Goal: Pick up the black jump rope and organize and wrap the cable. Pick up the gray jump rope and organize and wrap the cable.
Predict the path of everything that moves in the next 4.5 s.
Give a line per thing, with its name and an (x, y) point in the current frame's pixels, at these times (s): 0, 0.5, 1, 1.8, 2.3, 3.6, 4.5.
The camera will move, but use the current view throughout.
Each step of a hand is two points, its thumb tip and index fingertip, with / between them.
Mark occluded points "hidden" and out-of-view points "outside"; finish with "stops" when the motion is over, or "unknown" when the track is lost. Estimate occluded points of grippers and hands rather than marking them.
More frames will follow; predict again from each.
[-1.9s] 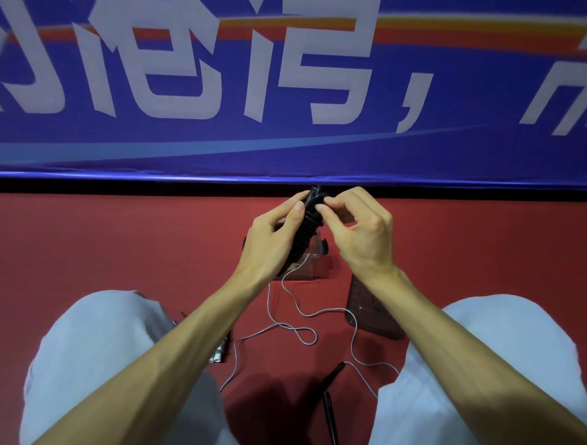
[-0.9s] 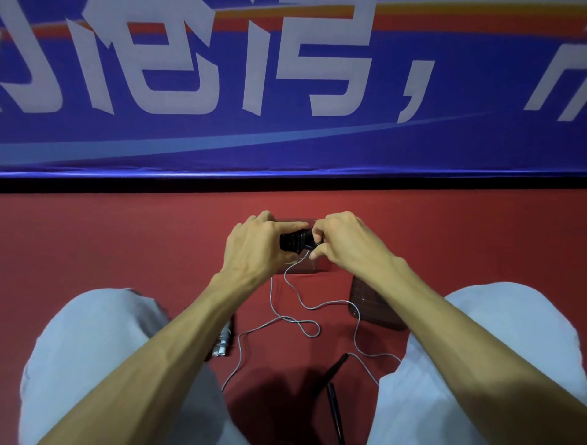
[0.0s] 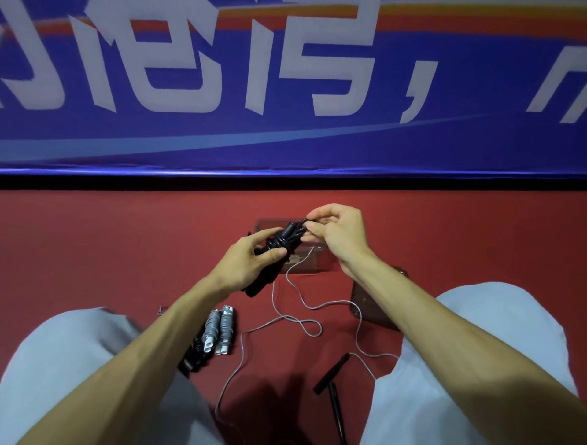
black jump rope: (275, 252) (217, 276) (196, 313) (202, 324) stops
gray jump rope with black handles: (312, 330) (312, 330) (312, 330) (312, 330) (336, 366) (288, 250) (264, 244)
left hand: (285, 250)/(285, 228) (225, 286)/(225, 266) (213, 308)/(201, 303) (292, 328)/(299, 325) (319, 342)/(324, 342) (276, 198)/(285, 206) (237, 184)/(241, 182)
right hand: (309, 228)/(309, 222) (246, 253)/(243, 248) (238, 289)/(236, 285) (331, 317)/(325, 316) (349, 359)/(353, 354) (308, 225)/(311, 226) (288, 256)/(290, 260)

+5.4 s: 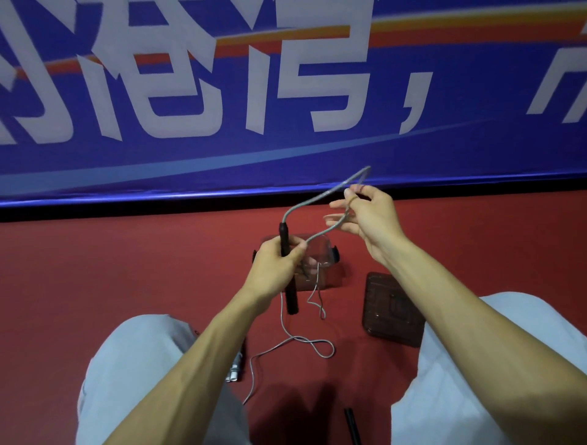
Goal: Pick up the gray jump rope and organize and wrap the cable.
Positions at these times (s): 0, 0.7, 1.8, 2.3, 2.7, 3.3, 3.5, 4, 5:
gray jump rope with black handles: (298, 275) (274, 264) (304, 287) (292, 268) (292, 288) (304, 291) (296, 281) (281, 266) (313, 294)
left hand: (303, 243)/(306, 250) (257, 211)/(263, 209) (302, 234)/(307, 236) (272, 220)/(276, 216) (302, 257)/(311, 251) (316, 248)/(323, 254) (296, 228)/(302, 231) (261, 214)/(269, 210) (320, 253)/(332, 259)
right hand: (346, 191)/(346, 189) (306, 251)/(301, 255) (337, 217)/(328, 214) (304, 276)/(302, 277) (332, 211)/(326, 205) (353, 201)/(353, 195) (335, 215)/(328, 211) (302, 268)/(301, 271) (353, 207)/(356, 199)

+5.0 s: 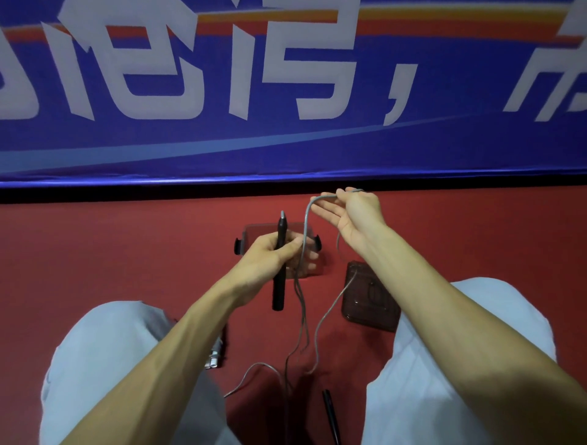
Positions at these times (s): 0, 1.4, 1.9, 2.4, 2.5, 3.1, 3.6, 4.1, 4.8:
gray jump rope with black handles: (293, 280) (287, 291) (300, 300) (287, 275) (283, 275) (274, 279) (294, 288) (293, 303) (271, 267)
left hand: (301, 239)/(313, 246) (274, 235)/(284, 237) (310, 251)/(318, 256) (273, 215)/(279, 215) (264, 210)/(269, 209) (275, 232)/(279, 225) (311, 244)/(317, 252) (304, 272)/(307, 278) (262, 218)/(272, 219)
right hand: (335, 194)/(338, 186) (325, 223)/(313, 220) (334, 202)/(328, 202) (318, 246)/(298, 235) (310, 262)/(293, 259) (312, 224)/(303, 222) (349, 195)/(346, 198) (339, 206)/(335, 198) (300, 279)/(295, 274)

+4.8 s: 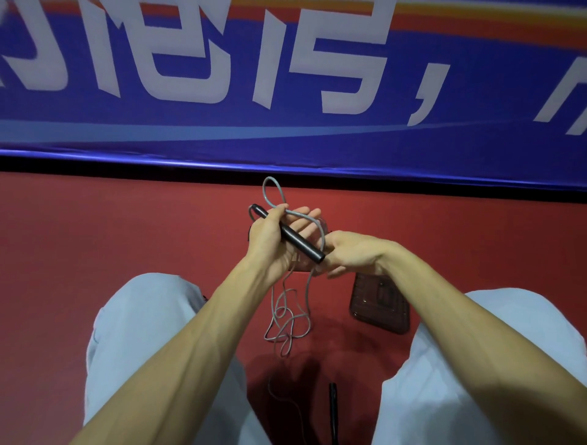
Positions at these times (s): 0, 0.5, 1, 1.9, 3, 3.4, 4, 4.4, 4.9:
gray jump rope with black handles: (293, 257) (294, 276) (314, 278) (300, 258) (289, 280) (296, 263) (301, 268) (314, 283) (310, 279)
left hand: (288, 207)/(298, 209) (307, 241)/(316, 234) (336, 251)/(343, 256) (287, 200)/(295, 199) (304, 241)/(312, 246) (290, 208)/(296, 209) (290, 210)/(297, 210) (328, 263)/(340, 262) (311, 229)/(320, 230)
right hand: (320, 272)/(316, 266) (340, 199)/(331, 198) (372, 191)/(370, 184) (328, 247)/(316, 247) (334, 200)/(330, 199) (332, 246)/(315, 237) (316, 245)/(315, 243) (350, 207)/(348, 203) (337, 226)/(332, 217)

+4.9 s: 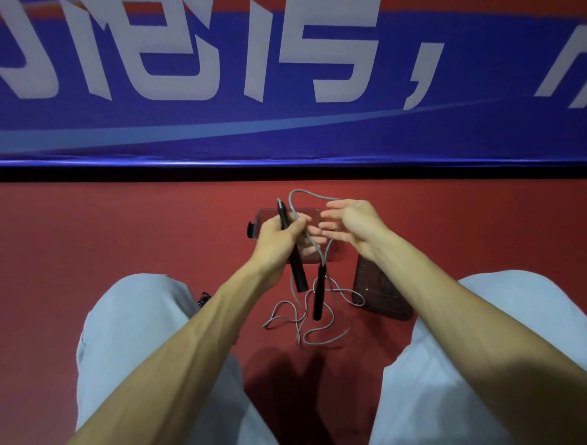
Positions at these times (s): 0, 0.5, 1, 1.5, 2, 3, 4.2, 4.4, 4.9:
gray jump rope with black handles: (305, 271) (296, 260) (293, 263) (302, 267) (307, 265) (307, 257) (304, 238) (300, 231) (305, 218)
left hand: (303, 220)/(311, 221) (274, 201)/(282, 191) (278, 206)/(286, 204) (312, 236)/(307, 245) (305, 243)/(293, 247) (306, 244)/(297, 246) (301, 235)/(302, 219) (291, 220)/(289, 217) (308, 192)/(301, 204)
right hand: (329, 216)/(324, 207) (310, 255)/(301, 249) (307, 223)/(308, 223) (318, 204)/(325, 209) (312, 217)/(314, 233) (314, 193)/(328, 215) (333, 169)/(329, 189) (328, 168)/(321, 188) (333, 156)/(319, 176)

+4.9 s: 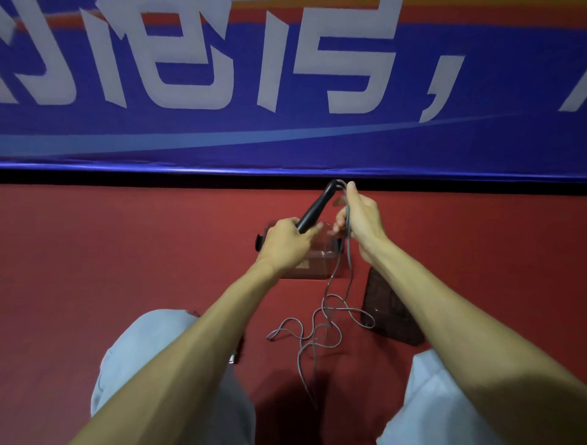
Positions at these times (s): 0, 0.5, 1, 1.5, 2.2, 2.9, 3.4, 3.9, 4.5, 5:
gray jump rope with black handles: (316, 248) (319, 227) (311, 223) (331, 252) (346, 240) (335, 238) (339, 249) (346, 248) (341, 219) (329, 232)
left hand: (321, 222)/(313, 232) (315, 201)/(310, 209) (304, 186)/(306, 199) (333, 223)/(318, 241) (322, 213)/(335, 221) (323, 202)/(314, 230) (323, 228)/(310, 240) (351, 243)/(327, 252) (307, 200)/(329, 204) (306, 215)/(301, 232)
right hand: (348, 184)/(333, 204) (323, 219)/(322, 221) (314, 247)/(318, 251) (337, 229)/(338, 232) (374, 186)/(358, 205) (332, 260)/(328, 252) (340, 231)/(334, 235) (342, 224)/(353, 225) (357, 196)/(340, 218) (330, 238)/(332, 248)

